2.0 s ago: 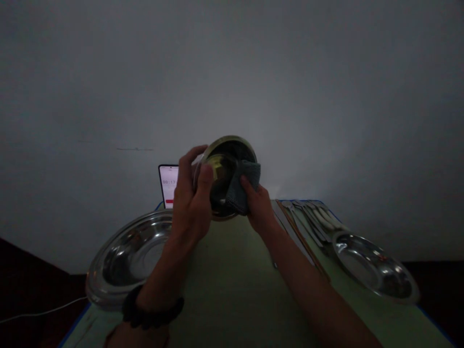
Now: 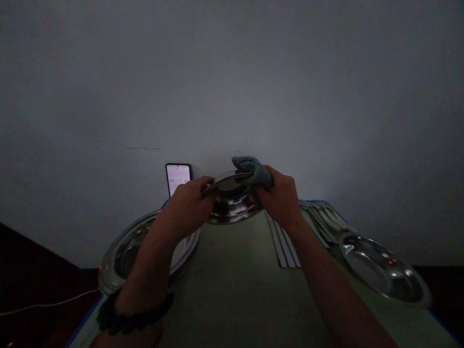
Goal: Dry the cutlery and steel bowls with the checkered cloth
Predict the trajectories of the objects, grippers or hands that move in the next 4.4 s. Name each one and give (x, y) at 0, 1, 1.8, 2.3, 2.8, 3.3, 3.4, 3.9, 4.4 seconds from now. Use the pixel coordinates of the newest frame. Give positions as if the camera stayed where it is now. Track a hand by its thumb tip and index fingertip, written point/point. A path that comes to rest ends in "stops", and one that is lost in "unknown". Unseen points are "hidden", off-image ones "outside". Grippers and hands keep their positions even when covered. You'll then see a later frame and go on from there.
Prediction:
small round steel bowl: (232, 197) (237, 196) (240, 173) (240, 169) (235, 202) (240, 210) (239, 204) (233, 175) (236, 229)
blue-grey checkered cloth: (254, 173) (260, 170) (269, 175) (268, 173) (253, 173) (253, 176) (256, 172) (263, 176) (238, 194)
left hand: (219, 188)/(221, 195) (226, 186)/(225, 185) (225, 177)/(228, 174) (232, 181)/(232, 180) (225, 191)/(223, 197) (228, 197)/(230, 204) (226, 192)/(225, 204) (222, 181)/(225, 183) (228, 207)/(229, 213)
right hand: (255, 183)/(248, 172) (256, 179)/(257, 176) (259, 169)/(257, 171) (260, 171)/(262, 167) (254, 187)/(249, 171) (250, 185)/(250, 175) (251, 180)/(254, 172) (257, 178)/(256, 170) (246, 203)/(241, 197)

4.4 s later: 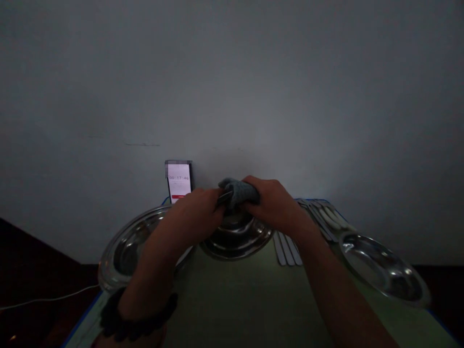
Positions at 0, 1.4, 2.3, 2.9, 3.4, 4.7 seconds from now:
small round steel bowl: (236, 226) (235, 195) (236, 192) (237, 200) (238, 164) (239, 177)
blue-grey checkered cloth: (239, 191) (261, 168) (264, 169) (257, 172) (258, 182) (268, 169)
left hand: (228, 204)/(229, 210) (224, 181)/(219, 199) (231, 194)/(230, 181) (225, 190)/(226, 197) (231, 177)/(230, 177) (230, 177)/(230, 176)
right hand: (246, 201)/(241, 194) (255, 175)/(255, 170) (260, 178)/(256, 171) (256, 178)/(257, 167) (248, 178)/(248, 172) (259, 175)/(266, 166)

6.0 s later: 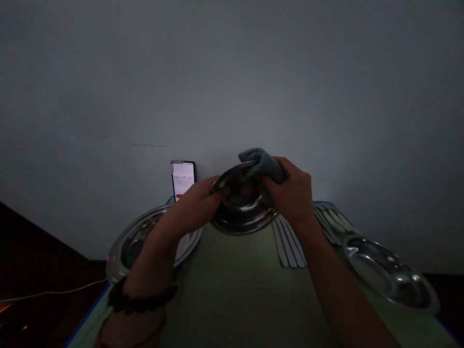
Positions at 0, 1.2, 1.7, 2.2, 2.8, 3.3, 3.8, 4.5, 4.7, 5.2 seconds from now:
small round steel bowl: (244, 198) (239, 218) (246, 232) (246, 232) (245, 230) (244, 229) (244, 231) (244, 233) (244, 233) (243, 218)
blue-grey checkered cloth: (263, 166) (255, 185) (248, 186) (249, 186) (250, 186) (250, 186) (249, 187) (247, 187) (247, 187) (255, 181)
left hand: (232, 188)/(235, 195) (237, 191)/(241, 205) (243, 199)/(241, 215) (245, 198)/(238, 215) (243, 197)/(239, 215) (241, 202)/(237, 215) (235, 204)/(236, 211) (241, 207)/(236, 215) (238, 204)/(236, 214) (232, 191)/(229, 206)
right hand: (259, 173)/(261, 162) (254, 193)/(253, 188) (250, 195)/(243, 184) (249, 195)/(245, 188) (249, 194)/(248, 192) (248, 194)/(247, 191) (244, 197)/(245, 189) (241, 199)/(244, 192) (242, 198)/(243, 191) (249, 186)/(252, 183)

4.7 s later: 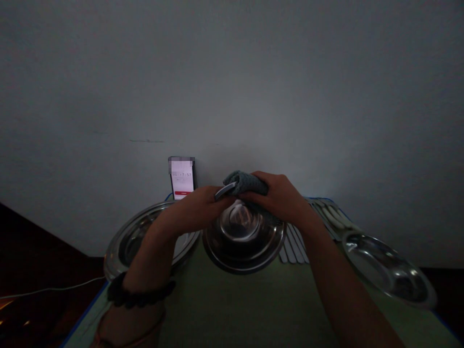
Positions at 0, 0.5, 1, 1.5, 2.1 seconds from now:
small round steel bowl: (243, 230) (242, 215) (235, 168) (241, 195) (233, 192)
blue-grey checkered cloth: (246, 184) (254, 177) (255, 180) (261, 161) (261, 176)
left hand: (237, 200)/(236, 211) (231, 188)/(228, 203) (222, 159)/(220, 152) (225, 164)/(239, 171) (216, 163)/(229, 159)
right hand: (241, 195)/(242, 188) (248, 183)/(251, 180) (253, 176)/(253, 173) (260, 167)/(261, 164) (257, 173)/(257, 178)

